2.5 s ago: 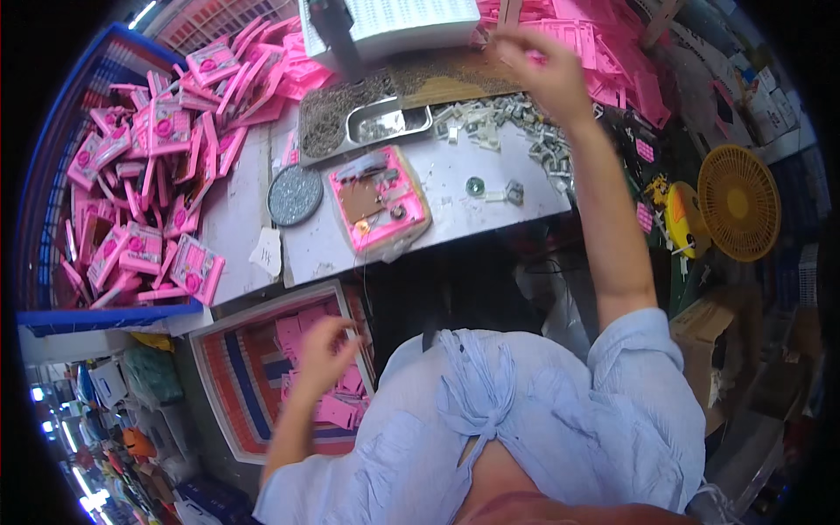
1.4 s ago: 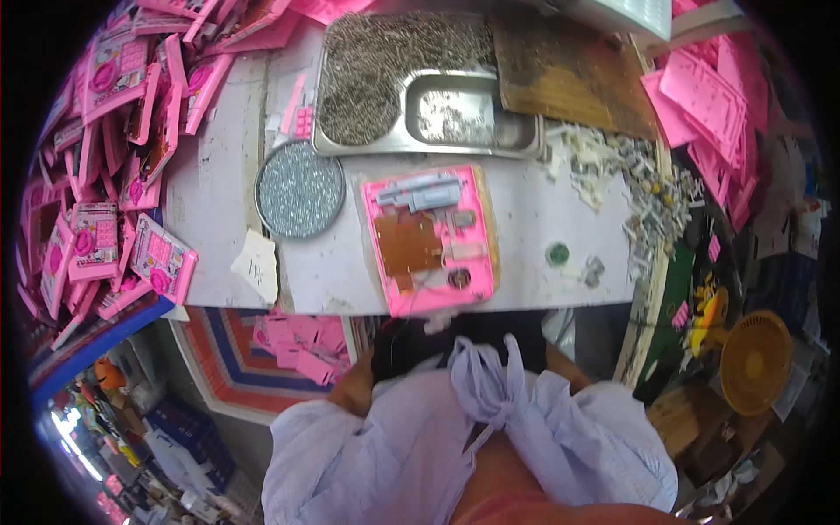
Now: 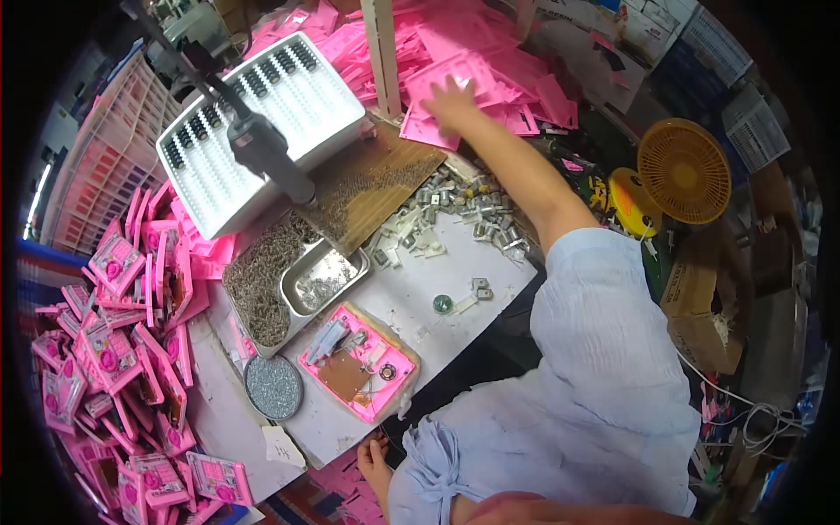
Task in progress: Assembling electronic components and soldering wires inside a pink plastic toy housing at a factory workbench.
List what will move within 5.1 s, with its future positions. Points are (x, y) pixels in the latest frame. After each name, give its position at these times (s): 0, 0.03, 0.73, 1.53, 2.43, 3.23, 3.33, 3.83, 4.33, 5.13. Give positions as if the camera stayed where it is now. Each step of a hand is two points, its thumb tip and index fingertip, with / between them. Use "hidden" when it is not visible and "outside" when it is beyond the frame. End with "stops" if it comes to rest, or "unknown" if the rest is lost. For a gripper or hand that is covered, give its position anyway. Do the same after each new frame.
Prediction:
ribbed pink plastic panel: (455, 81) (453, 82) (502, 89) (509, 90) hidden hidden hidden hidden hidden hidden
thin red and green wires: hidden hidden hidden hidden (400, 420) (387, 418) (386, 420) (378, 412) (388, 415) (385, 430)
left hand: (371, 442)/(374, 437) (371, 444)/(374, 439) (379, 460)/(376, 453) (374, 436)/(369, 429) (404, 433)/(387, 419) (400, 421)/(401, 431) (400, 424)/(402, 432) (376, 415)/(365, 411) (382, 416)/(373, 410) (382, 393)/(374, 371)
right hand: (444, 131)/(424, 102) (446, 125)/(428, 98) (456, 118)/(435, 104) (443, 108)/(431, 96) (402, 366)/(382, 369) (384, 409)/(366, 407) (383, 411)/(366, 406) (388, 411)/(375, 405) (414, 370)/(408, 363) (385, 335)/(384, 329)

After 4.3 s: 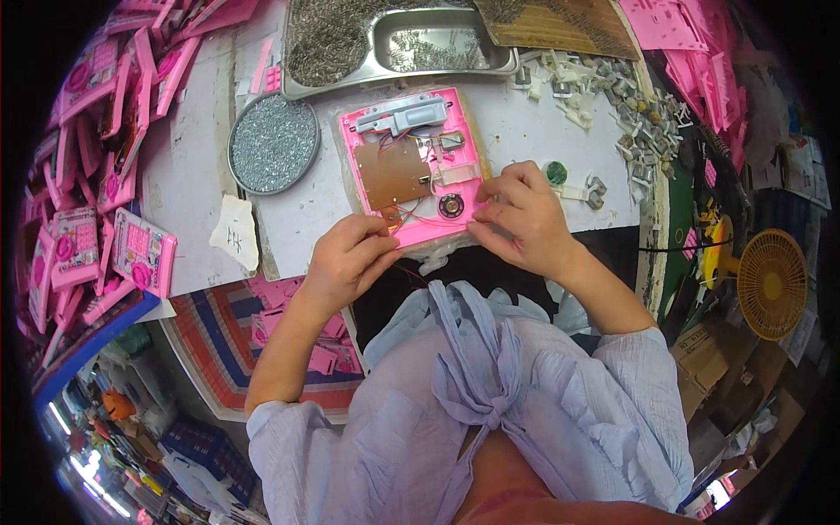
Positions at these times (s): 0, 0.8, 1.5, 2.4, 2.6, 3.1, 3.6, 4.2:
pink plastic back cover: hidden hidden hidden hidden (733, 86) (520, 34) (394, 79) (556, 126)
thin red and green wires: (404, 257) (392, 276) (392, 276) (392, 276) (392, 276) (392, 276) (392, 276) (392, 268)
left hand: (396, 254)/(391, 241) (422, 228)/(436, 194) (437, 186)/(436, 133) (443, 196)/(448, 154) (450, 202)/(452, 156) (361, 77)/(391, 56) (271, 66)/(284, 62) (396, 260)/(395, 266)
right hand: (479, 224)/(483, 213) (481, 161)/(485, 153) (453, 149)/(466, 138) unknown

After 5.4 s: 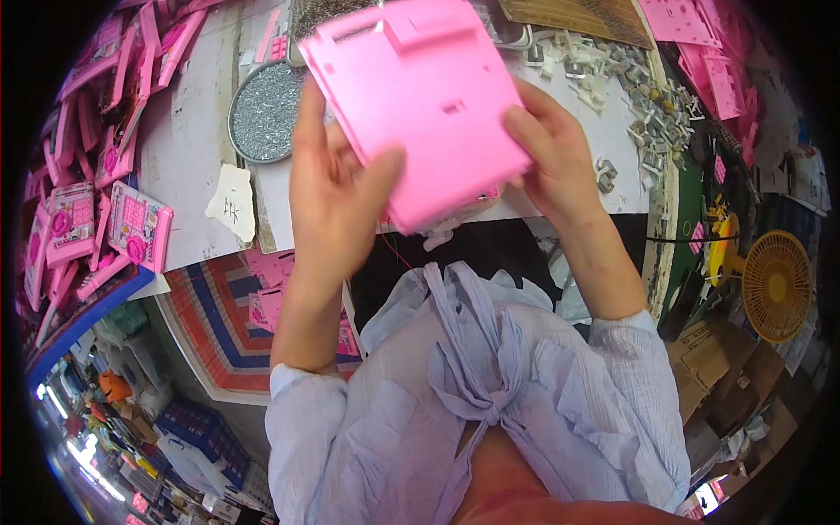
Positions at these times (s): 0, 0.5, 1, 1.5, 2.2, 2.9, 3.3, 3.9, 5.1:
pink plastic back cover: (420, 108) (441, 129) (424, 135) (421, 138) (420, 137) (419, 136) (424, 137) stops
thin red and green wires: (396, 252) (396, 252) (396, 252) (396, 252) (386, 228) (398, 225) (387, 250) stops
left hand: (381, 151)/(325, 80) (398, 140)/(358, 80) (384, 144)/(355, 97) (385, 165)/(353, 124) (391, 227)/(391, 229) (409, 231)/(399, 221) (386, 183)/(375, 151) (283, 118)/(281, 120) (271, 125)/(268, 123)
right hand: (523, 105)/(497, 75) (487, 167)/(506, 100) (477, 172)/(469, 114) (467, 170)/(459, 127) (406, 211)/(382, 199) (406, 208)/(371, 188) (401, 213)/(368, 130) (303, 94)/(301, 89) (441, 21)/(447, 19)

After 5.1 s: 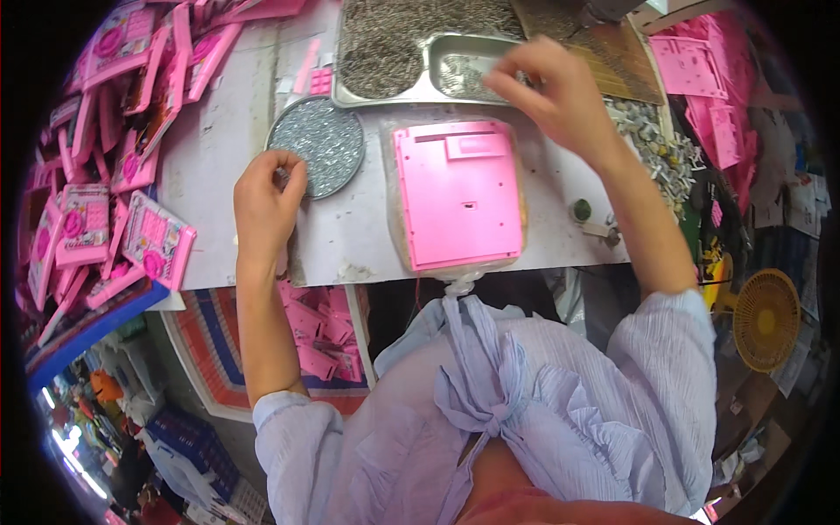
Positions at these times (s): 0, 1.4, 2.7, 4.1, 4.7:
grey electric screwdriver: (609, 9) hidden hidden hidden (684, 220)
left hand: (303, 164)/(299, 161) (312, 160)/(307, 160) (429, 220)/(419, 218) (312, 152)/(305, 148) (464, 239)/(463, 237)
right hand: (481, 85)/(485, 81) (332, 130)/(327, 126) (509, 189)/(496, 172) outside (626, 262)/(580, 167)

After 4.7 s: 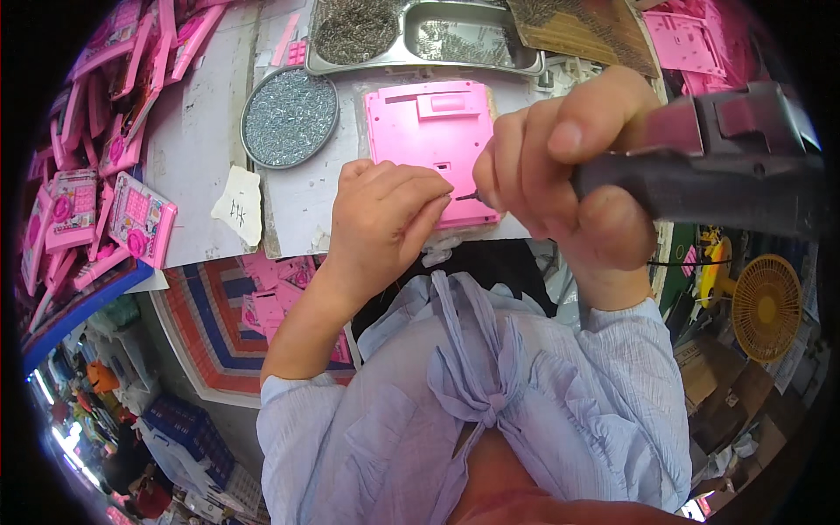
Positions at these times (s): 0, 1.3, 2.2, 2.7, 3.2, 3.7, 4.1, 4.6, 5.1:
grey electric screwdriver: (682, 177) (660, 165) (670, 217) (624, 279) (610, 229) (610, 151) (571, 17) (555, 82) (459, 104)
left hand: (441, 202)/(439, 199) (447, 208)/(436, 206) (286, 100)/(273, 115) (435, 190)/(431, 188) (439, 190)/(435, 190) (438, 195)/(433, 194) (440, 193)/(431, 197) (432, 200)/(428, 180) (411, 206)/(405, 180)
right hand: (609, 190)/(544, 85) (635, 203)/(560, 114) (579, 236)/(579, 184) (507, 247)/(527, 235) (478, 212)/(506, 197) (475, 154)/(504, 139) (476, 41)/(490, 38) (511, 168)/(479, 117) (389, 205)/(391, 151)

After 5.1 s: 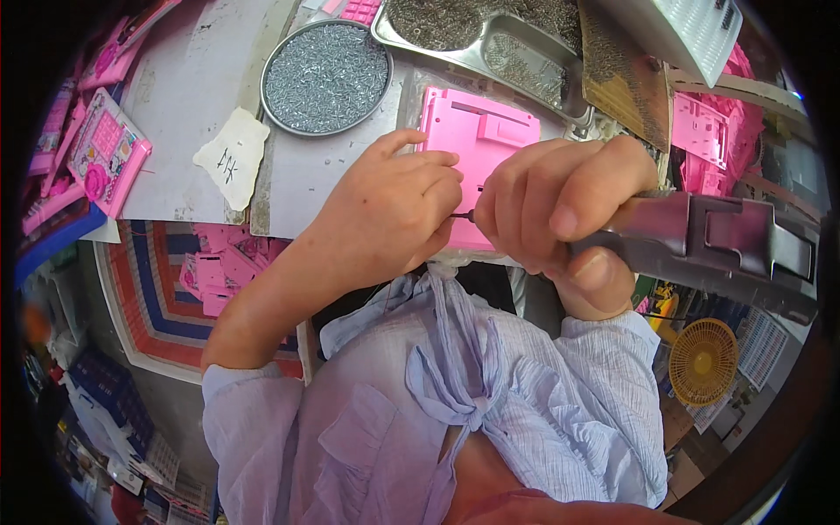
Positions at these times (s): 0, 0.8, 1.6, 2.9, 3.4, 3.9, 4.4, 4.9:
grey electric screwdriver: (676, 243) (606, 35) (647, 109) (576, 238) (614, 282) (547, 339) (718, 247) (680, 196)
left hand: (445, 220)/(453, 194) (444, 224)/(430, 228) (440, 217)/(434, 209) (396, 175)/(383, 170) (415, 227)/(415, 211) (424, 228)/(446, 196) (486, 202)/(509, 185) (476, 202)/(500, 184)
right hand: (585, 286)/(559, 212) (485, 37)/(482, 27) (528, 104)/(508, 50) (409, 220)/(420, 205) (495, 291)/(481, 226) (412, 289)/(427, 283) (660, 212)/(666, 192) (605, 167)/(610, 167)

